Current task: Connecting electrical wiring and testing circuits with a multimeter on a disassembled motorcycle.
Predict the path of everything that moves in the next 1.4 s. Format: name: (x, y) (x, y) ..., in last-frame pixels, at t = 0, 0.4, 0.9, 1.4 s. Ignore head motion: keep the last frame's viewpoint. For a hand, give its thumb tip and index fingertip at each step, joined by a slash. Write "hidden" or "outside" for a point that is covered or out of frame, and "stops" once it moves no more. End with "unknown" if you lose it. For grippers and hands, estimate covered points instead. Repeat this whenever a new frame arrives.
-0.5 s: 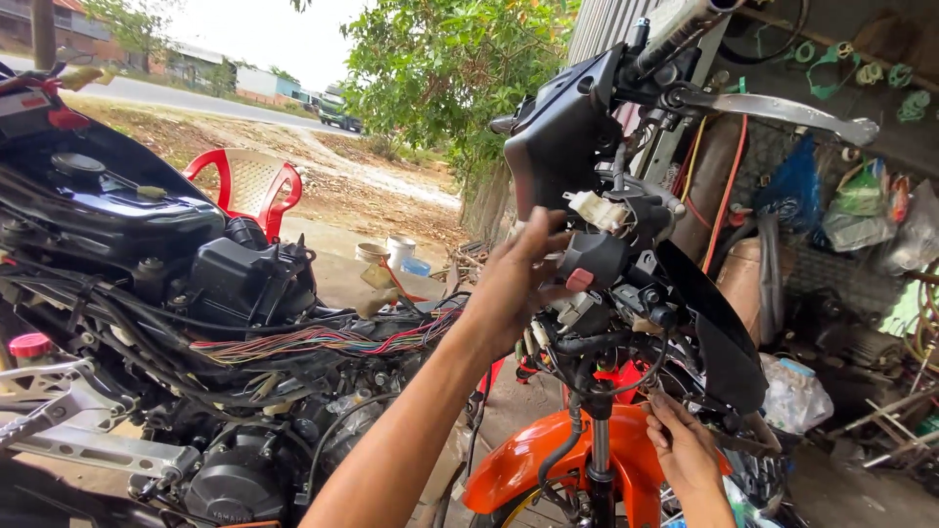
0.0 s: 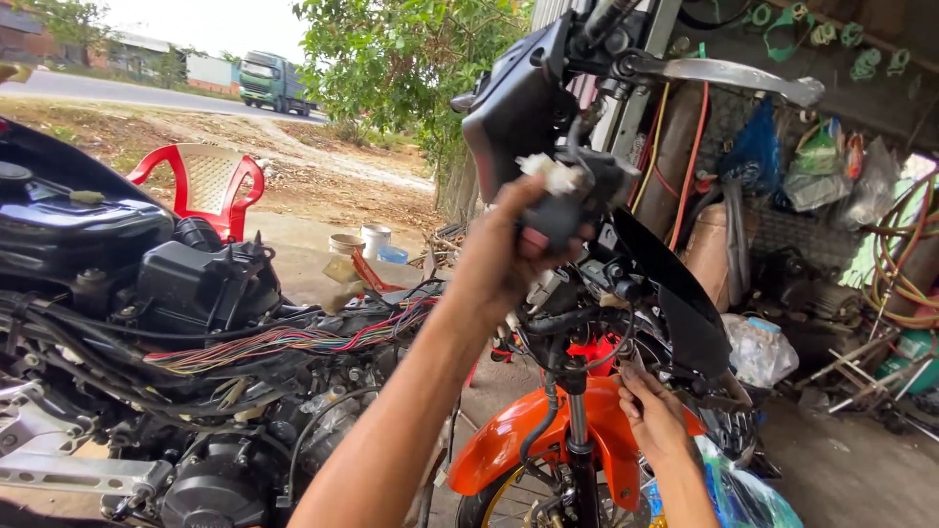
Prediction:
black handlebar switch housing with red button and white connector: (553, 216) (536, 174) (530, 142) (558, 212)
left hand: (542, 182)/(556, 181) (515, 158)/(528, 167) (537, 168)/(533, 158) (534, 194)/(547, 182)

